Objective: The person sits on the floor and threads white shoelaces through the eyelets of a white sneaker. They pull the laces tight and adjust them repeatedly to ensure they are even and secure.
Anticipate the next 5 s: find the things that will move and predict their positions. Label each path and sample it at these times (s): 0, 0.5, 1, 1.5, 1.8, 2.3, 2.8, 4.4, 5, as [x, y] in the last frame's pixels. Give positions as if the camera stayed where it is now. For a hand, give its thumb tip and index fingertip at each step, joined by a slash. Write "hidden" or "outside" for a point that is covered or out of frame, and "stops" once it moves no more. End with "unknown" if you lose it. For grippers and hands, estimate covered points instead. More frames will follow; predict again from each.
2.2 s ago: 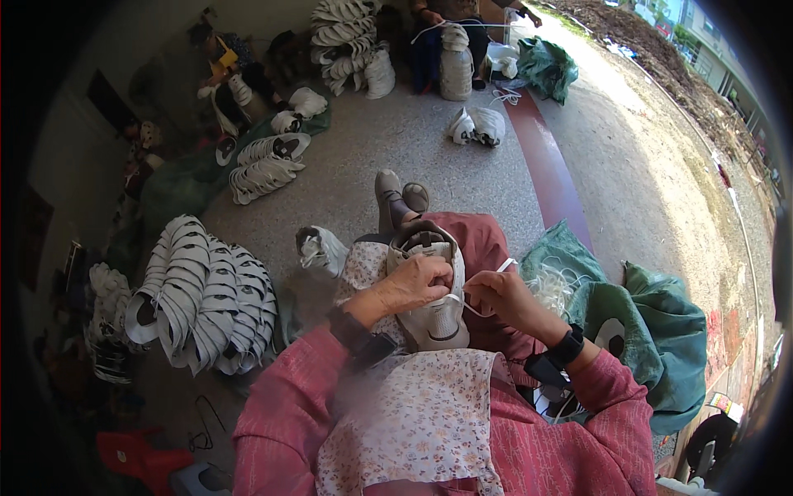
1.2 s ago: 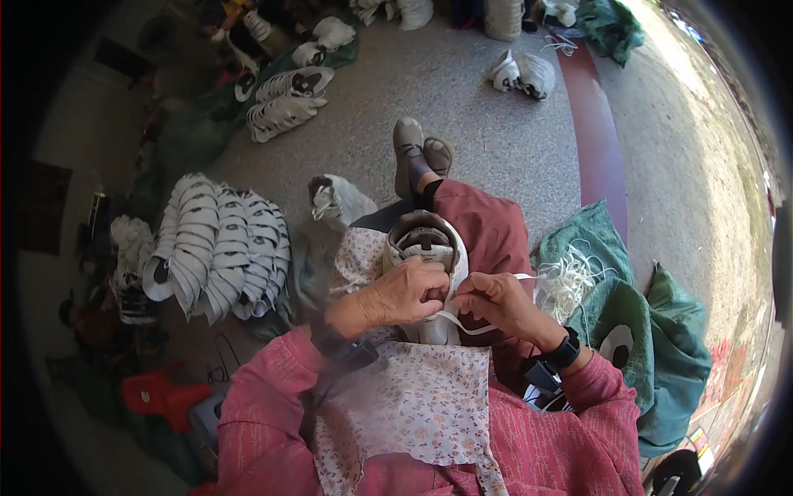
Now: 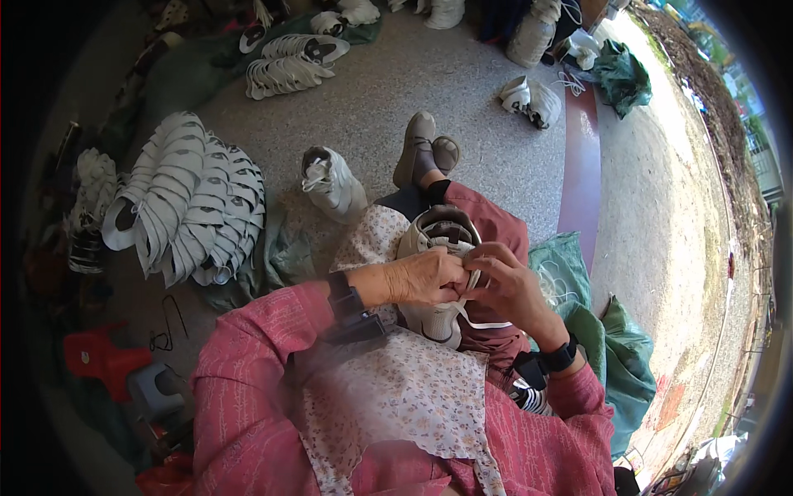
white shoelace: [462, 310] [422, 275] [439, 295] [441, 297] [446, 300] [450, 303] [445, 297] [420, 299] [434, 291]
left hand: [457, 301]/[457, 294] [197, 126]/[194, 121] [418, 282]/[423, 254] [444, 285]/[434, 274] [446, 279]/[438, 271] [449, 291]/[452, 275] [453, 283]/[441, 278] [392, 309]/[410, 321] [197, 216]/[203, 211]
right hand: [472, 288]/[477, 268] [469, 282]/[468, 270] [481, 296]/[478, 309] [480, 301]/[474, 302] [475, 295]/[477, 291] [482, 300]/[471, 304] [483, 277]/[487, 267] [452, 268]/[457, 265] [652, 305]/[643, 326]

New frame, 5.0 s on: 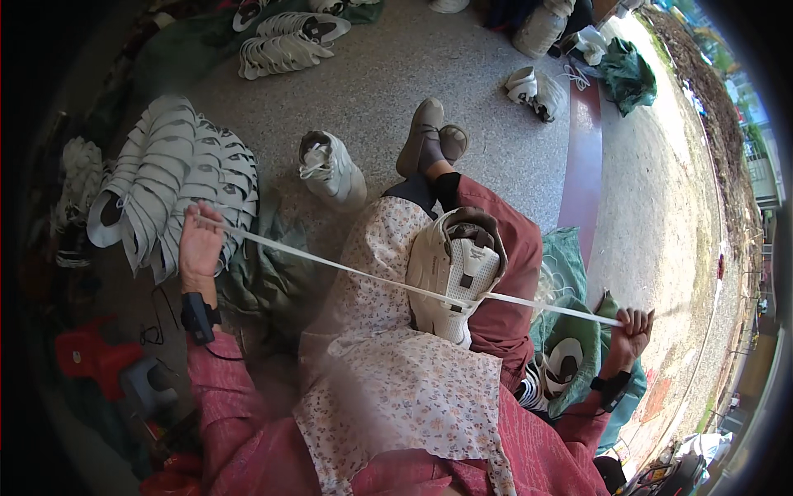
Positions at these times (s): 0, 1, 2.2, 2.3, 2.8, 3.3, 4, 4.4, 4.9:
white shoelace: [456, 300] [442, 299] [440, 301] [442, 301] [437, 300] [480, 288] [467, 286] [479, 288] [472, 289]
left hand: [188, 209]/[194, 204] [425, 296]/[416, 295] [439, 290]/[449, 272] [439, 291]/[454, 273] [444, 294]/[445, 276] [459, 307]/[448, 295] [428, 308]/[433, 305] [462, 301]/[481, 298] [493, 367]/[515, 366]
right hand: [653, 310]/[643, 330] [465, 307]/[451, 301] [471, 296]/[465, 288] [477, 288]/[473, 279] [459, 294]/[455, 285] [595, 240]/[579, 252] [691, 261]/[692, 265] [686, 266]/[683, 249] [695, 307]/[698, 291]

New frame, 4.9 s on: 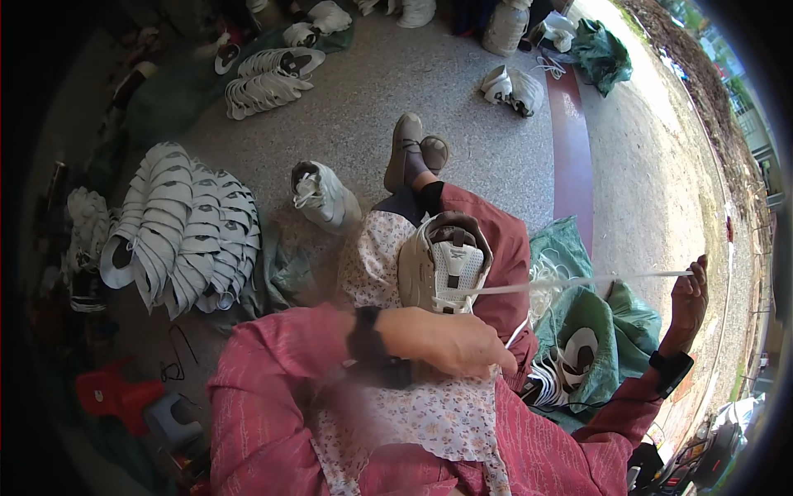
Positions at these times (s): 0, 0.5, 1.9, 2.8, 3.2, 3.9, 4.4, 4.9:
white shoelace: [471, 291] [446, 292] [453, 295] [451, 297] [450, 294] stops
left hand: [487, 361]/[511, 359] [282, 253]/[283, 239] [465, 282]/[468, 275] [468, 290]/[473, 280] [366, 180]/[364, 178] [271, 188]/[268, 179] [460, 289]/[472, 274] [463, 282]/[463, 273]
right hand: [701, 271]/[701, 253] [634, 276]/[630, 273] [478, 294]/[473, 296] [484, 294]/[490, 279] [485, 288]/[486, 276] [487, 276]/[484, 267] [482, 301]/[470, 287] [480, 302]/[474, 292]

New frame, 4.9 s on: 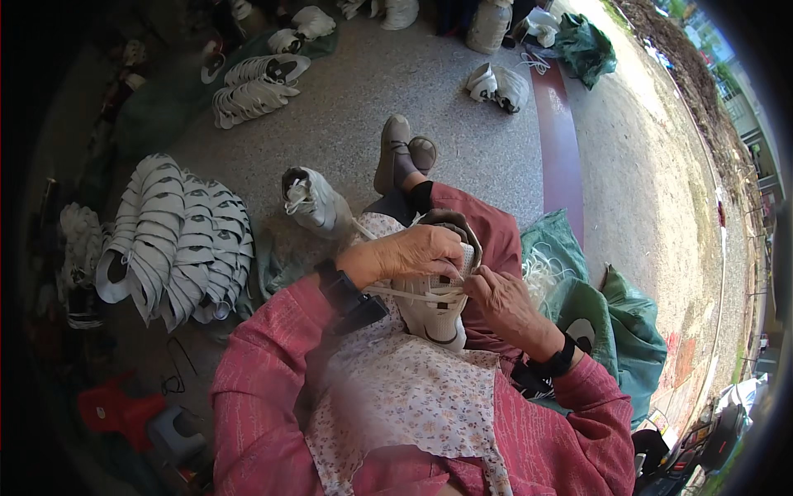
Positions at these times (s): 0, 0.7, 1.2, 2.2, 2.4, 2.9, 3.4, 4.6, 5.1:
white sneaker: [436, 279] [435, 280] [437, 279] [434, 281] [430, 285] [425, 281] [429, 276] [414, 280] [419, 278]
white shoelace: [439, 295] [438, 296] [439, 297] [438, 295] [428, 296] [442, 293] [425, 285] [417, 301] [435, 296]
left hand: [456, 278]/[455, 269] [462, 272]/[458, 263] [458, 277]/[443, 269] [453, 236]/[441, 246] [374, 295]/[377, 303] [367, 295]/[391, 309] [257, 234]/[292, 237] [203, 260]/[217, 258] [420, 286]/[412, 288]
right hand: [474, 298]/[468, 288] [483, 301]/[468, 289] [472, 296]/[471, 285] [469, 279]/[465, 262] [463, 276]/[457, 262] [618, 262]/[610, 253] [467, 298]/[462, 289] [441, 287]/[439, 283] [442, 285]/[436, 279]

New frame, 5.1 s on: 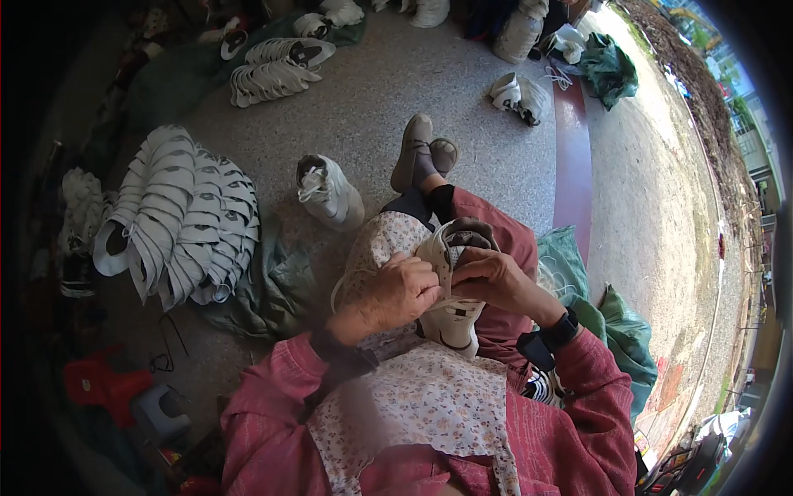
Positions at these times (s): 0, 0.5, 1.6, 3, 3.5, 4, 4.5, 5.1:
white sneaker: [450, 286] [458, 286] [474, 281] [461, 283] [466, 282] [466, 283] [462, 283] [469, 286]
white shoelace: [451, 303] [447, 302] [459, 288] [454, 295] [461, 303] [461, 297] [458, 299] [465, 300]
left hand: [439, 292]/[430, 292] [439, 288]/[431, 283] [441, 301]/[441, 295] [437, 295]/[459, 262] [440, 293]/[445, 285] [440, 294]/[428, 289] [451, 274]/[449, 270] [469, 259]/[461, 236]
right hand: [461, 292]/[456, 286] [458, 294]/[455, 284] [654, 219]/[653, 216] [466, 316]/[466, 311] [470, 301]/[470, 302] [470, 284]/[464, 276] [478, 281]/[470, 273] [488, 288]/[487, 277]

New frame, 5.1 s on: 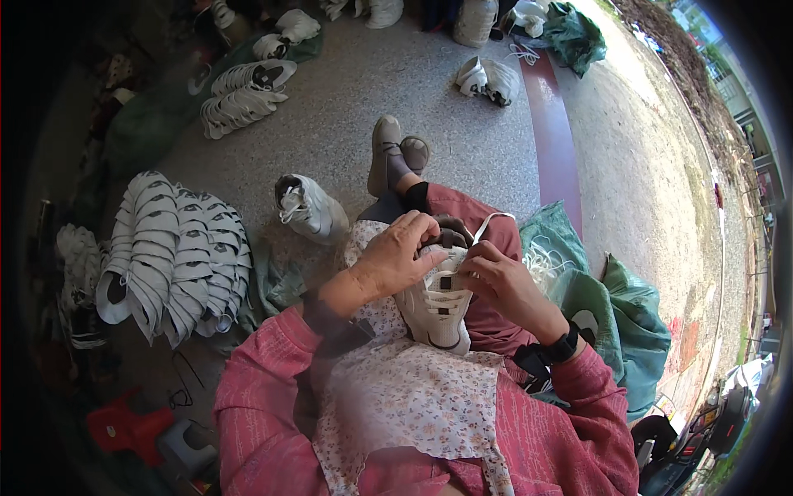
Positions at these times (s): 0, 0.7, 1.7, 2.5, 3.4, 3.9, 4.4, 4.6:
white shoelace: [446, 298] [453, 286] [455, 281] [449, 278] [448, 290] stops
left hand: [444, 256]/[433, 234] [451, 268]/[430, 248] [444, 269]/[447, 240] [440, 276]/[439, 249] [443, 286]/[453, 262] stops
right hand: [467, 282]/[465, 272] [473, 282]/[476, 274] [481, 294]/[480, 301] [640, 270]/[637, 259] [471, 284]/[470, 275] [464, 284]/[461, 277] stops

